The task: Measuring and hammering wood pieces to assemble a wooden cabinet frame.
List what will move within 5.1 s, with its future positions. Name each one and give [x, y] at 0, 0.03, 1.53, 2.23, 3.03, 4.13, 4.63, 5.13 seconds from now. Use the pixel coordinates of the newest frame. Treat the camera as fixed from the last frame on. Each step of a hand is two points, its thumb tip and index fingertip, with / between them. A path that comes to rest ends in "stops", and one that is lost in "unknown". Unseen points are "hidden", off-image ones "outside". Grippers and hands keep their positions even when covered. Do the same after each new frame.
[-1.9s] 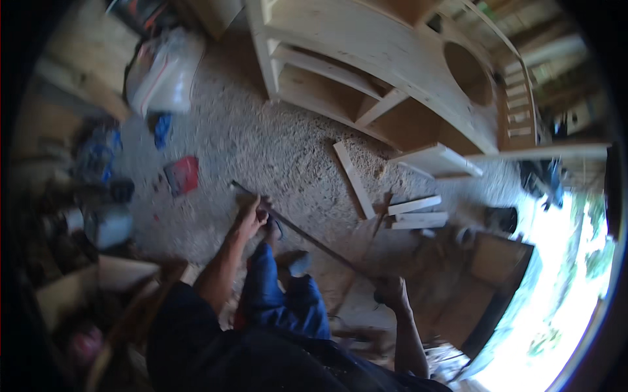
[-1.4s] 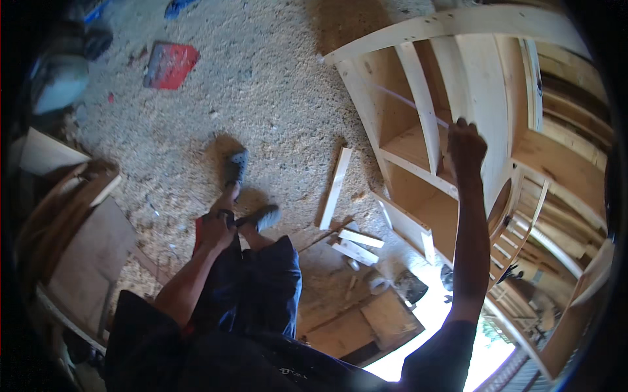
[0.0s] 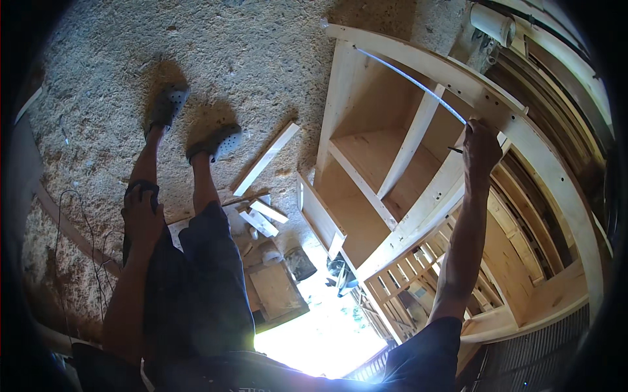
blue tape measure: [473, 132] [473, 133] [471, 126] [475, 124] [475, 123] [471, 128] [427, 167] [199, 319]
right hand: [469, 124]/[471, 128] [470, 124]/[471, 127] [470, 123]/[471, 118] [473, 116]/[475, 116] [472, 117]/[474, 116] [470, 126]/[470, 120] [421, 161]/[421, 161] [197, 319]/[192, 314]

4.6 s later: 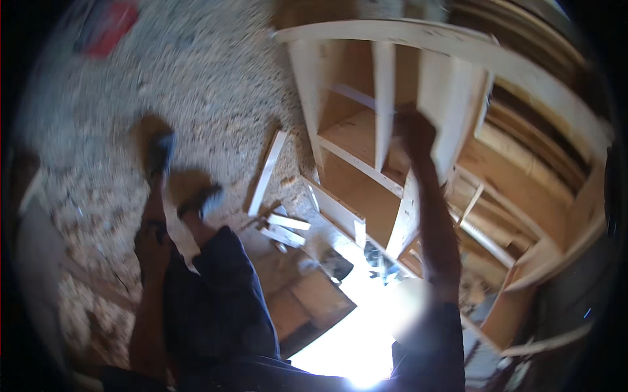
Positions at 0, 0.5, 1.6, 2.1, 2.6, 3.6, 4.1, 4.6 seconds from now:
blue tape measure: [404, 122] [237, 333] [253, 362] [264, 374] [261, 374] [256, 374] [261, 357] [322, 391]
plywood saw sled with long wooden fence: hidden [315, 334] [315, 334] [315, 334] [315, 334] [320, 345] [318, 342] [345, 376]
left hand: [164, 238]/[153, 230] [210, 256]/[213, 256] [272, 359]/[265, 357] [305, 342]/[299, 335] [302, 332]/[304, 325] [315, 331]/[305, 321] [310, 331]/[303, 321] [322, 371]/[326, 370]
right hand: [395, 118]/[396, 119] [238, 336]/[233, 333] [257, 362]/[254, 359] [270, 373]/[268, 374] [276, 364]/[274, 366] [263, 377]/[260, 373] [266, 361]/[267, 358] outside/[325, 388]

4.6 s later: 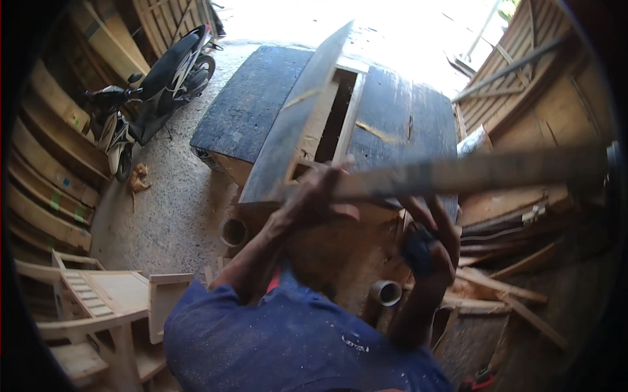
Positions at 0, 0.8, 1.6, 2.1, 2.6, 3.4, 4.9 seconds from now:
blue tape measure: [419, 247] hidden hidden hidden [402, 335] [458, 349] [458, 349]
plywood saw sled with long wooden fence: [294, 132] [254, 130] [302, 137] [315, 121] [305, 106] stops
left hand: [343, 201]/[337, 173] [146, 149]/[154, 159] [191, 179]/[201, 186] [210, 147]/[217, 161] [289, 243]/[278, 248] [298, 279]/[300, 274] [286, 351]/[280, 357]
right hand: [436, 246]/[423, 189] [305, 228]/[318, 208] [354, 254]/[366, 237] [365, 210]/[381, 193] [419, 323]/[418, 330] [392, 357]/[395, 361] outside

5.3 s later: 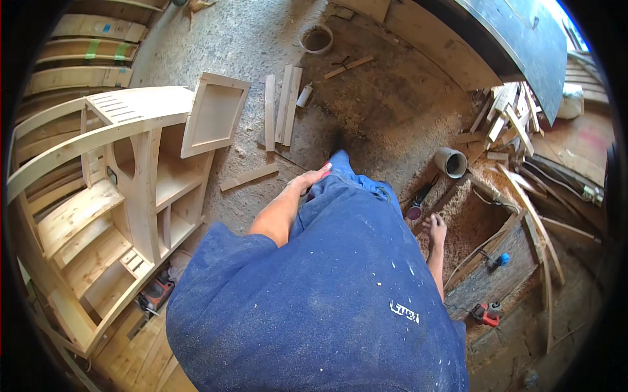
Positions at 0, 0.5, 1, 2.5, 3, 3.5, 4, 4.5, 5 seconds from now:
claw hammer with red and black handle: hidden hidden hidden [393, 375] [415, 368] [457, 349] [553, 270] [559, 38] outside
left hand: [329, 165]/[328, 179] [316, 158]/[321, 171] [335, 134]/[326, 143] [351, 261]/[345, 255] [364, 263]/[358, 254] [341, 197]/[332, 196] [332, 159]/[326, 168] [376, 94]/[368, 96] outside
right hand: [430, 215]/[429, 213] [401, 190]/[404, 188] [374, 243]/[374, 243] [393, 385]/[391, 383] unknown

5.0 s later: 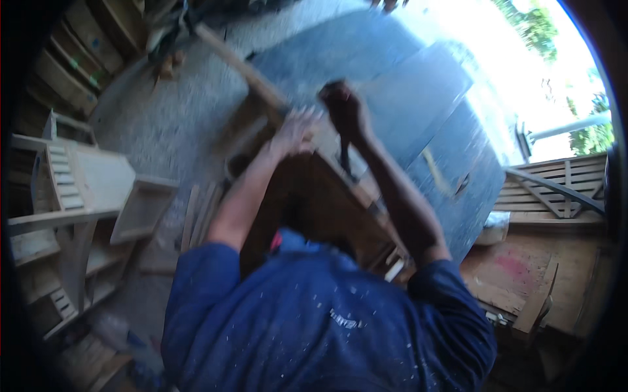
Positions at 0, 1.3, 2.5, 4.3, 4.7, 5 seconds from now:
pale wooden stop block: hidden hidden [332, 138] [368, 153] [372, 128] [373, 126]
claw hammer with red and black handle: [344, 147] [325, 127] [360, 164] [404, 182] [429, 207] [429, 248]
left hand: [312, 149]/[320, 115] [313, 154]/[322, 134] [309, 156]/[329, 131] [347, 159]/[355, 154] [347, 121]/[348, 138] [348, 115]/[358, 134]
right hand: [319, 95]/[326, 90] [310, 115]/[321, 117] [343, 153]/[353, 154] [400, 128]/[404, 141] [470, 219]/[465, 216] [443, 277]/[439, 270]

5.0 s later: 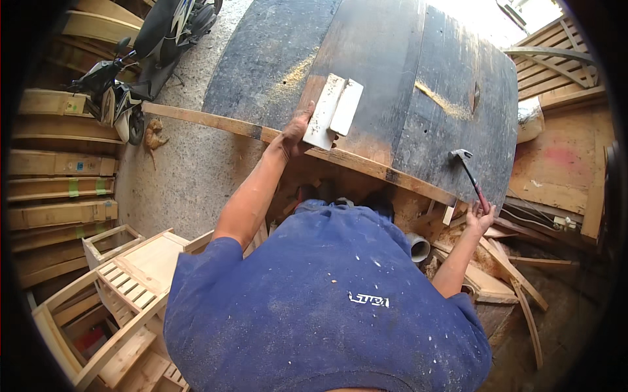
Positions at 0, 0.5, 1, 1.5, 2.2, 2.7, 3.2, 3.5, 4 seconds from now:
blue tape measure: hidden hidden hidden hidden hidden [466, 327] [466, 327] [474, 323] [458, 260]
pale wooden stop block: [334, 111] [340, 115] [356, 128] [344, 106] [328, 118] [302, 130] stops
claw hammer with red and black handle: [471, 178] [450, 176] [390, 117] [381, 141] [466, 171] [483, 180] [483, 186] stops
left hand: [312, 103]/[335, 113] [318, 107]/[345, 110] [335, 118]/[362, 127] [321, 100]/[350, 101] [311, 136]/[317, 105] [283, 142]/[288, 120] [311, 167]/[307, 142] [395, 200]/[395, 183] [445, 251]/[444, 242]
right hand: [495, 206]/[489, 200] [445, 178]/[444, 176] [399, 156]/[406, 126] [388, 179]/[395, 151] [460, 188]/[466, 184] [475, 193]/[484, 189] [465, 318]/[468, 324] [470, 315]/[474, 316] [441, 253]/[458, 231]

